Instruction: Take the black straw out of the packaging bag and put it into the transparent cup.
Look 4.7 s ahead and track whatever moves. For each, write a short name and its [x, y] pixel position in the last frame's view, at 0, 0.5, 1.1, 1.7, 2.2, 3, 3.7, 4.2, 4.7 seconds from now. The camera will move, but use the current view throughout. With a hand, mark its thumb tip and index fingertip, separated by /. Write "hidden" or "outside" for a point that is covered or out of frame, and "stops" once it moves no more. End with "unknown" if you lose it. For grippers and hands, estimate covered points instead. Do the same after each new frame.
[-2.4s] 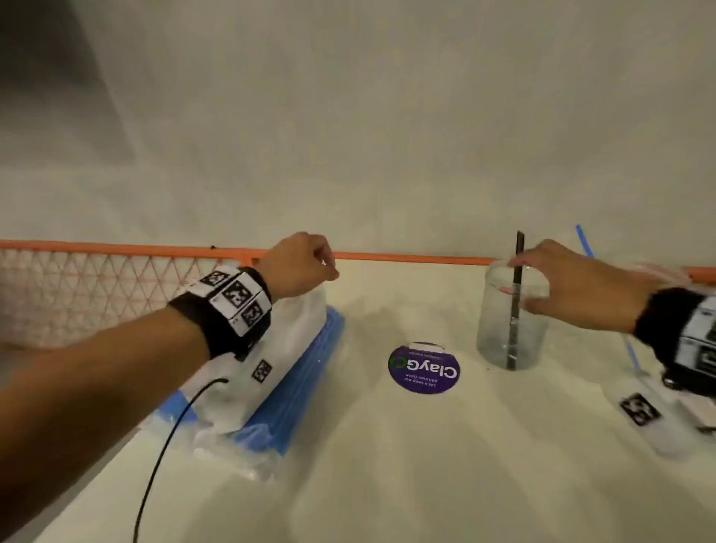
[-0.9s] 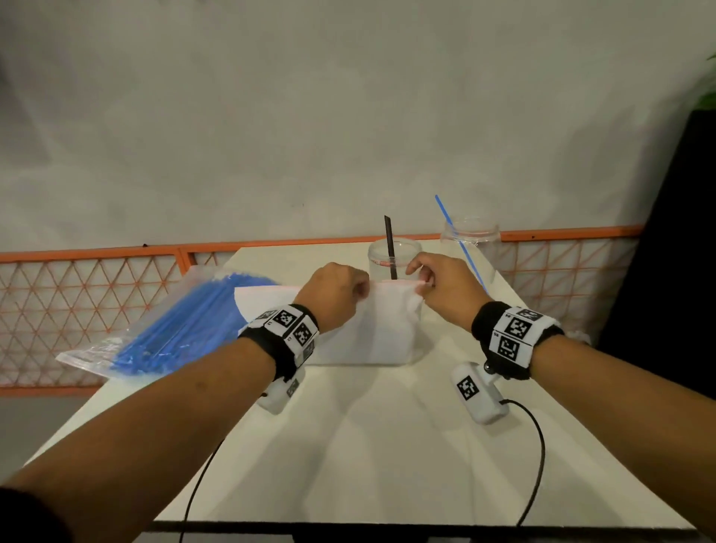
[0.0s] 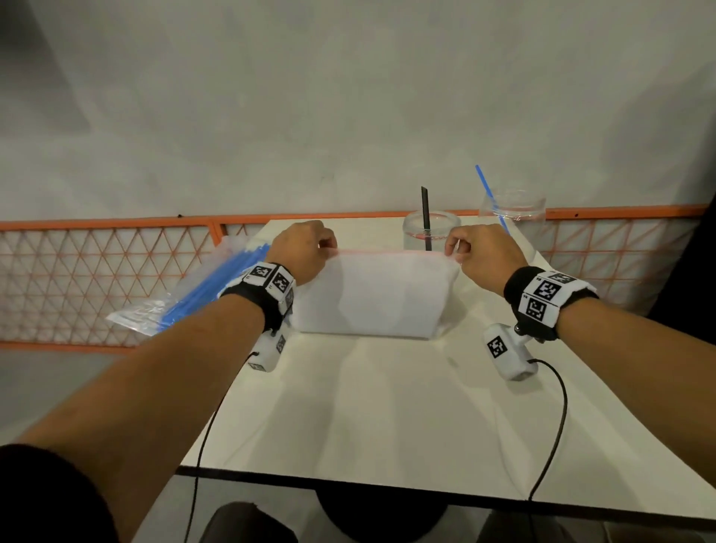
white zip packaging bag: [367, 294] [369, 298] [382, 312] [387, 315] [389, 318] [378, 319] [392, 323] stops
bunch of black straws: hidden hidden hidden [416, 284] [406, 235] [415, 287] [413, 214] [443, 162] [430, 214]
left hand: [331, 248]/[332, 253] [373, 273]/[377, 248] [409, 279]/[410, 274] [413, 294]/[405, 287] [439, 246]/[427, 249] [444, 261]/[443, 260] [431, 199]/[437, 200] [458, 154]/[459, 155] [440, 158]/[429, 157]
right hand: [476, 257]/[450, 258] [466, 258]/[440, 255] [438, 277]/[427, 279] [435, 285]/[421, 265] [414, 305]/[406, 296] [410, 314]/[414, 307] [407, 313]/[408, 297] [411, 311]/[414, 301] [410, 311]/[403, 294]

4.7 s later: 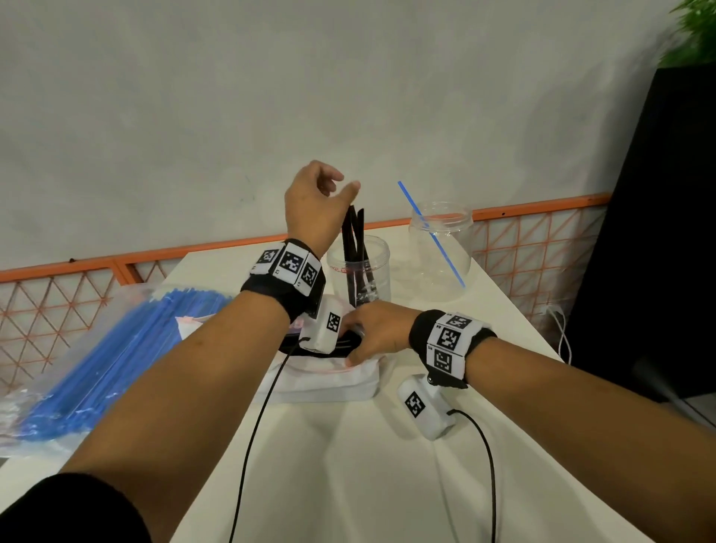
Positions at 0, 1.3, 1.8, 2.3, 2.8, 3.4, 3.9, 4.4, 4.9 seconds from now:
white zip packaging bag: [322, 375] [308, 375] [313, 374] [256, 356] [327, 380] [320, 379] [317, 368] [318, 373] [315, 379]
bunch of black straws: hidden [303, 290] [334, 346] [330, 358] [300, 223] [347, 241] hidden hidden hidden
bunch of black straws: hidden hidden hidden hidden hidden hidden hidden [343, 332] [295, 292]
left hand: [353, 183]/[341, 183] [347, 269]/[337, 280] [369, 292]/[354, 318] [370, 317]/[351, 349] [327, 204]/[332, 228] [369, 212]/[361, 220] [336, 302]/[339, 309] [348, 337]/[326, 345] [340, 248]/[335, 261]
right hand: [345, 361]/[336, 338] [342, 354]/[331, 338] [346, 358]/[349, 353] [339, 332]/[348, 368] [338, 371]/[330, 342] [356, 347]/[343, 334] [362, 312]/[349, 323] [364, 322]/[345, 310] [336, 357]/[328, 341]

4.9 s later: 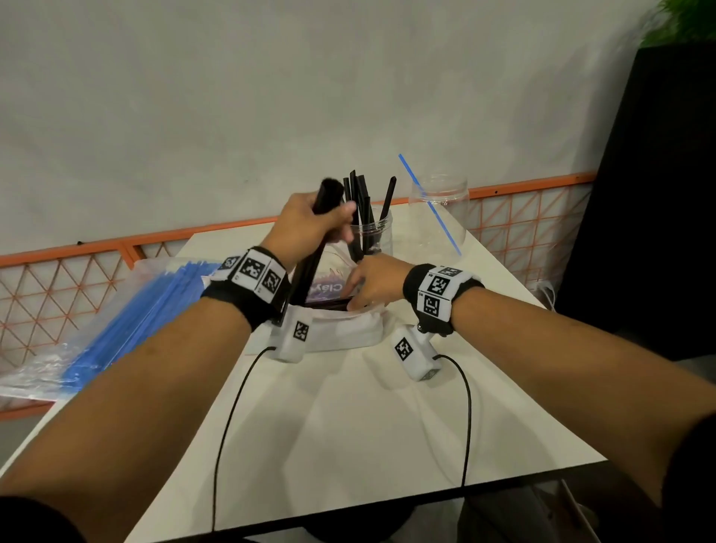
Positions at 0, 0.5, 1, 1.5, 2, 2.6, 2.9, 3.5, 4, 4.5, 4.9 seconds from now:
white zip packaging bag: [330, 328] [324, 327] [275, 299] [274, 298] [320, 330] [329, 332] [327, 330] [326, 328] stops
bunch of black straws: [312, 246] [338, 245] [342, 288] [340, 283] [334, 124] [361, 204] hidden hidden hidden hidden hidden
bunch of black straws: hidden hidden hidden hidden hidden hidden hidden hidden [348, 293] [305, 259] [341, 250]
left hand: [352, 206]/[348, 218] [351, 191]/[360, 207] [369, 270]/[371, 277] [370, 281]/[372, 290] [358, 122]/[358, 129] [380, 177]/[371, 180] [381, 170]/[381, 172] [344, 306]/[344, 301] [343, 299]/[336, 300] [351, 220]/[346, 235] [360, 193]/[364, 217]
right hand: [348, 308]/[340, 296] [354, 314]/[364, 307] [354, 313]/[354, 306] [356, 309]/[365, 305] [353, 317]/[347, 301] [353, 317]/[346, 300] [353, 317]/[346, 300] [364, 289]/[351, 283] [372, 287]/[348, 264] [349, 325]/[338, 303] [348, 327]/[358, 321]

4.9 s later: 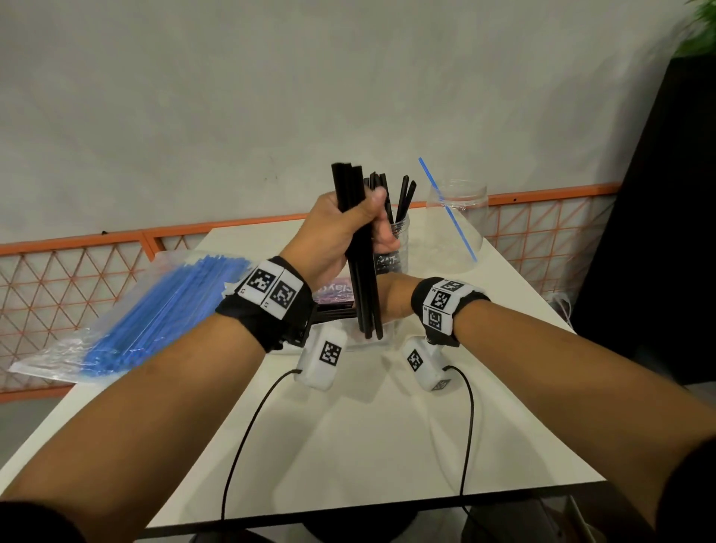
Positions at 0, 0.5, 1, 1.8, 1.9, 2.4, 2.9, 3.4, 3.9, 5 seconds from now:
bunch of black straws: [359, 250] [361, 296] [356, 249] [375, 192] [376, 206] hidden hidden hidden hidden hidden
bunch of black straws: hidden hidden hidden hidden hidden hidden hidden [359, 285] [341, 232] [351, 131]
left hand: [381, 195]/[384, 218] [392, 265]/[388, 275] [382, 226]/[385, 239] [401, 182]/[393, 191] [399, 174]/[386, 171] [385, 184]/[387, 189] [351, 308]/[357, 301] [358, 296]/[351, 298] [365, 177]/[356, 215] [361, 79]/[361, 110]

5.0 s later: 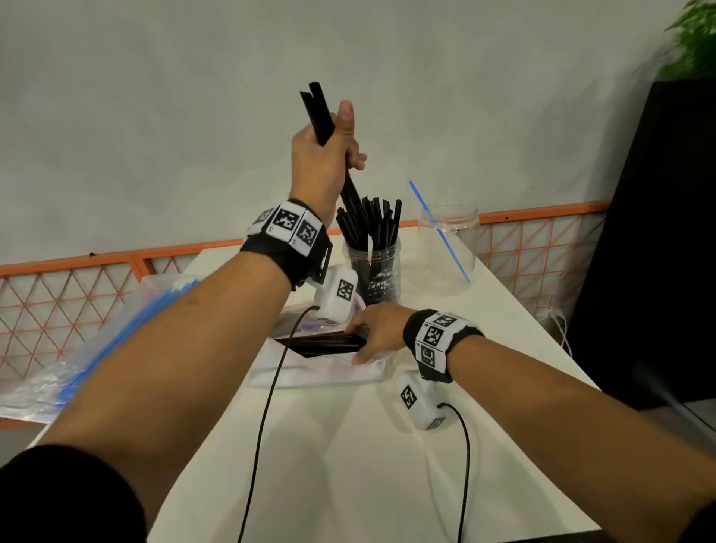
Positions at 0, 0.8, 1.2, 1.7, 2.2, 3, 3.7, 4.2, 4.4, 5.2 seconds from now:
bunch of black straws: [338, 160] [373, 231] hidden hidden hidden hidden hidden hidden hidden hidden
bunch of black straws: hidden hidden hidden hidden [355, 325] [347, 284] [357, 334] [340, 259] [333, 181] [362, 222]
left hand: [346, 109]/[347, 140] [387, 191]/[374, 179] [373, 203]/[376, 208] [346, 340]/[357, 329] [351, 338]/[348, 337] [367, 236]/[377, 248] [386, 309]/[388, 324] [366, 248]/[374, 252] [358, 173]/[363, 175] [383, 194]/[364, 177]
right hand: [352, 362]/[348, 336] [352, 361]/[347, 335] [359, 341]/[351, 331] [369, 324]/[351, 300] [384, 324]/[354, 293] [354, 353]/[360, 345] unknown

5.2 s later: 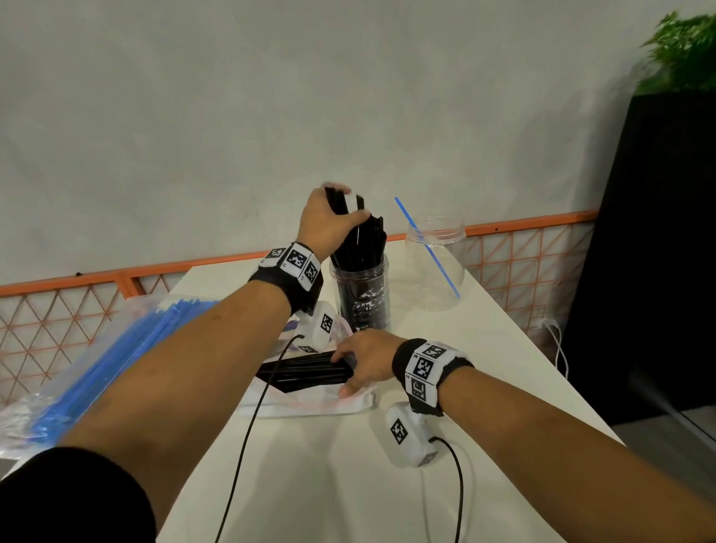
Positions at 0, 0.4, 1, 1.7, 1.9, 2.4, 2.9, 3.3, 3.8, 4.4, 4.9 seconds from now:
white zip packaging bag: [311, 397] [314, 399] [308, 393] [312, 391] [313, 391] [313, 387] [308, 386] [307, 386] [304, 393] [298, 389] [311, 389]
bunch of black straws: [347, 241] [361, 256] hidden hidden hidden hidden hidden hidden hidden hidden hidden
bunch of black straws: hidden hidden hidden hidden hidden [344, 356] [313, 319] [314, 304] [330, 356] [306, 190] [345, 223]
left hand: [367, 213]/[348, 196] [385, 221]/[383, 209] [359, 262]/[358, 265] [332, 370]/[337, 362] [329, 374]/[338, 364] [333, 364]/[329, 361] [348, 322]/[337, 335] [337, 250]/[324, 279] [363, 332]/[351, 344] [327, 164]/[323, 185] [369, 206]/[351, 214]
right hand: [340, 393]/[334, 359] [338, 395]/[333, 360] [339, 392]/[334, 355] [361, 366]/[340, 348] [363, 370]/[331, 327] [367, 358]/[339, 326] [362, 358]/[338, 337] [355, 380]/[343, 367] [357, 376]/[365, 380] [354, 377]/[329, 360] [357, 378]/[329, 357]

